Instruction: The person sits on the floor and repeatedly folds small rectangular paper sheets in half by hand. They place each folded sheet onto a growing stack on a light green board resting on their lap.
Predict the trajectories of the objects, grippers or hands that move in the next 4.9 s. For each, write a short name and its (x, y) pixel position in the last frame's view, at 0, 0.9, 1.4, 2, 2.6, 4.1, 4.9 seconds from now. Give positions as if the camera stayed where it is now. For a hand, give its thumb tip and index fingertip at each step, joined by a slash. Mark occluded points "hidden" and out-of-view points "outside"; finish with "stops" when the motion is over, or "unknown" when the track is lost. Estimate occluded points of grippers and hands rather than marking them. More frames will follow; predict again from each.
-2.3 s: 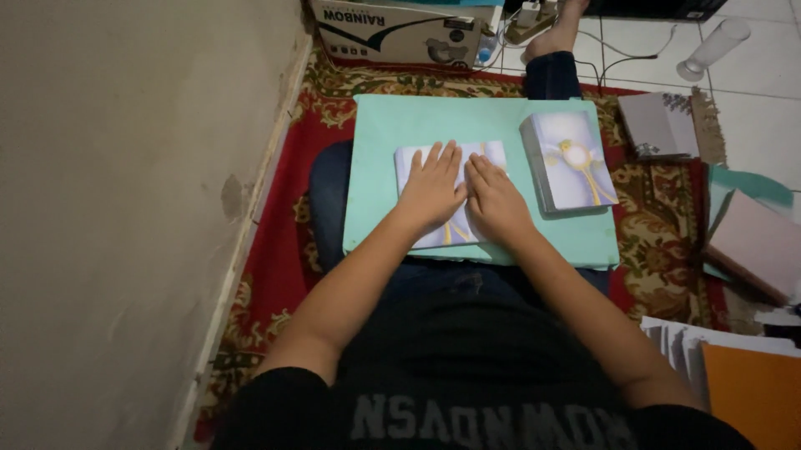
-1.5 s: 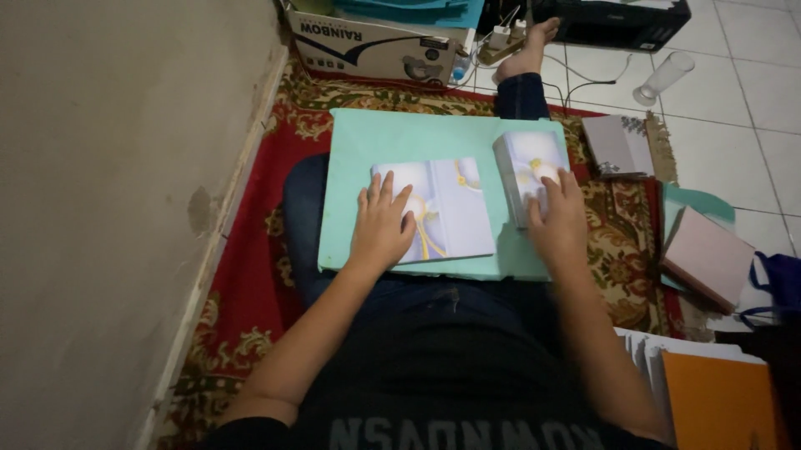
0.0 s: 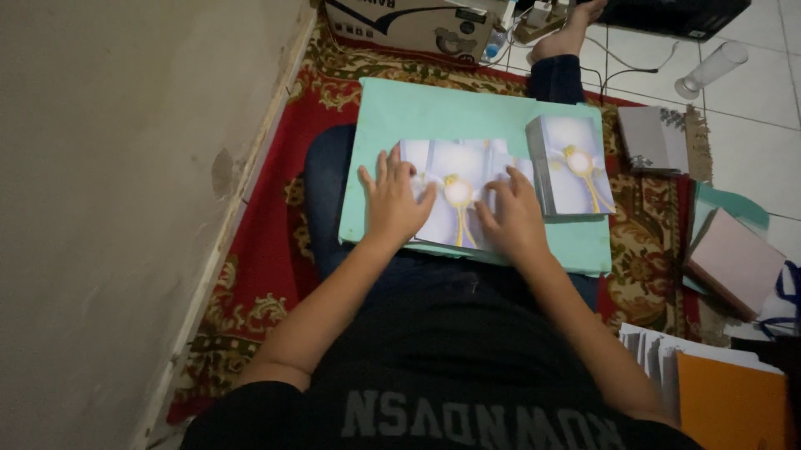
left hand: (432, 187)/(415, 178) (431, 192)/(410, 154) (438, 191)/(417, 155) (439, 193)/(424, 157) (438, 192)/(424, 157) (434, 193)/(417, 158) (457, 197)/(454, 161)
right hand: (479, 204)/(489, 188) (461, 254)/(476, 183) (467, 246)/(481, 186) (459, 199)/(452, 169) (455, 185)/(446, 155) (470, 188)/(469, 158) (462, 187)/(462, 155)

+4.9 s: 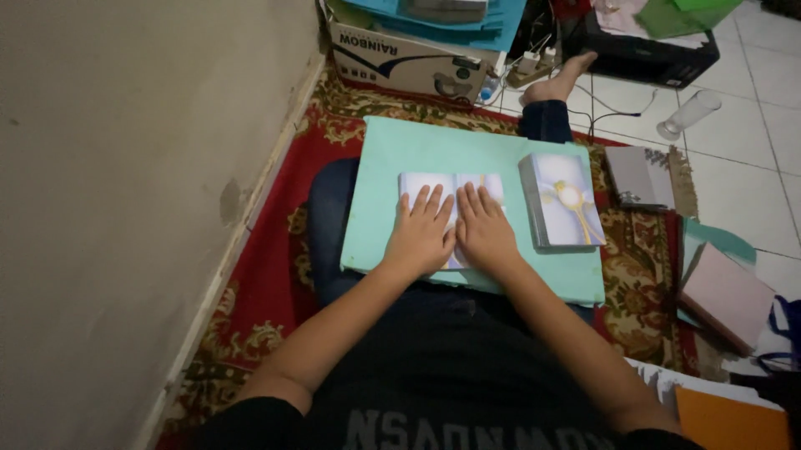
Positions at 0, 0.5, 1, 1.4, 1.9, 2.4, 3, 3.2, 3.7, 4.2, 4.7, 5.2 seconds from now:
left hand: (455, 231)/(451, 197) (449, 225)/(440, 192) (448, 224)/(437, 190) (449, 227)/(436, 190) (450, 227)/(436, 191) (446, 225)/(437, 193) (458, 222)/(455, 190) (457, 217)/(460, 188) (450, 213)/(442, 183) stops
right hand: (459, 222)/(459, 192) (461, 238)/(454, 205) (460, 222)/(446, 189) (457, 217)/(443, 185) (452, 231)/(452, 199) (450, 229)/(450, 197) (464, 210)/(463, 184) (463, 211)/(464, 184) (460, 226)/(450, 195) (462, 234)/(451, 202) (460, 221)/(449, 190) (458, 228)/(462, 197)

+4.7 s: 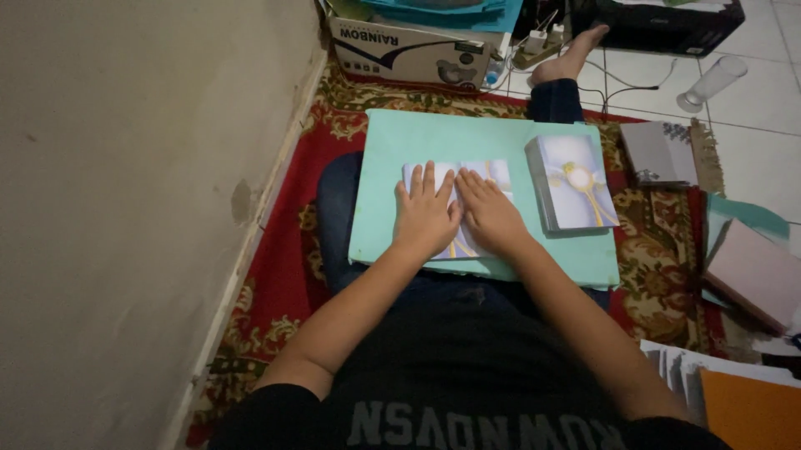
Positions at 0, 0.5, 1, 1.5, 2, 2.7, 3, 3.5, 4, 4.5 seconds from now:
right hand: (468, 210)/(455, 179) (466, 217)/(469, 186) (465, 218)/(461, 187) (473, 224)/(470, 193) (468, 216)/(464, 186) (471, 220)/(466, 188) (466, 199)/(461, 171) (464, 203)/(459, 174) (468, 214)/(463, 183) (470, 234)/(465, 202)

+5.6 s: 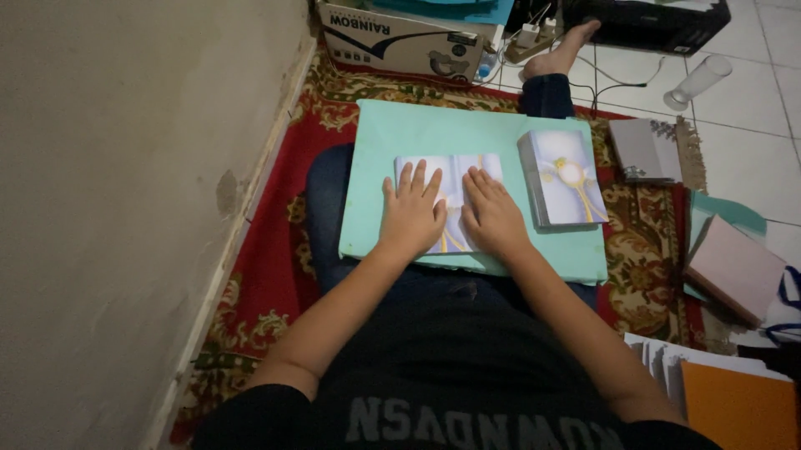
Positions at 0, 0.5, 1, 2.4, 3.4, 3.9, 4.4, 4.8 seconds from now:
left hand: (443, 204)/(438, 173) (444, 204)/(441, 174) (445, 206)/(442, 175) (448, 204)/(440, 172) (447, 203)/(438, 170) (461, 201)/(462, 174) (447, 197)/(447, 169) (447, 196)/(447, 168)
right hand: (463, 207)/(463, 176) (454, 209)/(448, 176) (451, 198)/(445, 167) (457, 211)/(450, 178) (460, 209)/(454, 178) (466, 206)/(463, 176) (459, 204)/(448, 173) (457, 220)/(449, 188)

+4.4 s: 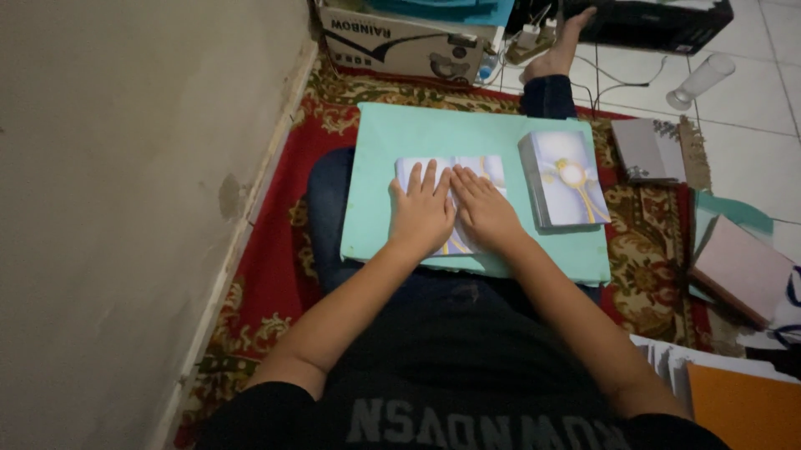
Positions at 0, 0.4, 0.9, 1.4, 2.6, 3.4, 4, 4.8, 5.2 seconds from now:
left hand: (448, 200)/(449, 172) (449, 199)/(448, 171) (449, 201)/(444, 172) (455, 197)/(454, 169) (449, 200)/(444, 171) (430, 200)/(423, 173) (435, 205)/(422, 177) (444, 200)/(425, 171) (454, 213)/(455, 184)
right hand: (461, 207)/(449, 176) (459, 223)/(451, 191) (464, 204)/(454, 174) (465, 202)/(463, 174) (460, 196)/(451, 168) (458, 203)/(458, 178) (467, 210)/(486, 178) (470, 201)/(469, 176) (467, 204)/(467, 183)

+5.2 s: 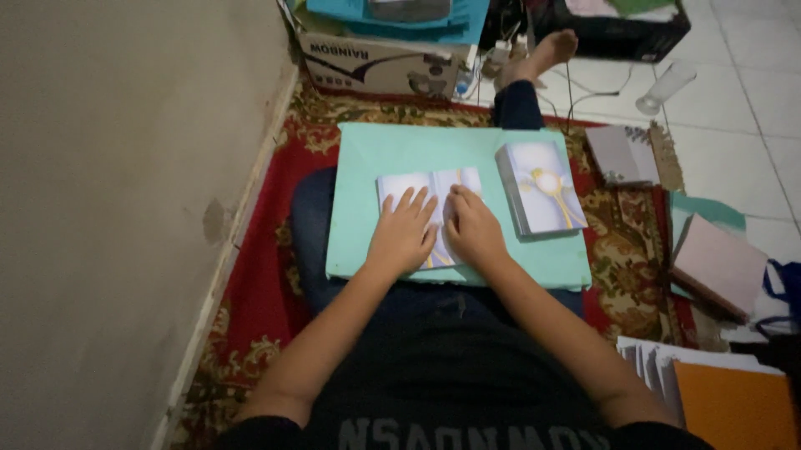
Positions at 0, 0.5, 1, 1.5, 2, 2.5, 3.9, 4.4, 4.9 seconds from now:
lavender and gold printed paper sheet: (546, 185) (546, 185) (544, 184) (544, 186) (547, 185) (455, 217) (435, 216) stops
left hand: (436, 227)/(436, 199) (423, 219)/(421, 194) (422, 220)/(420, 195) (422, 221)/(420, 197) (421, 222)/(419, 196) (409, 200)/(413, 207) (417, 213)/(397, 185) (422, 211)/(401, 184) (424, 213)/(400, 184)
right hand: (449, 217)/(448, 197) (504, 200)/(508, 182) (524, 210)/(545, 201) (524, 215)/(542, 205) (558, 206)/(560, 204) (430, 263)/(432, 257) (440, 260)/(458, 219) (440, 239)/(433, 208) (435, 218)/(433, 189)

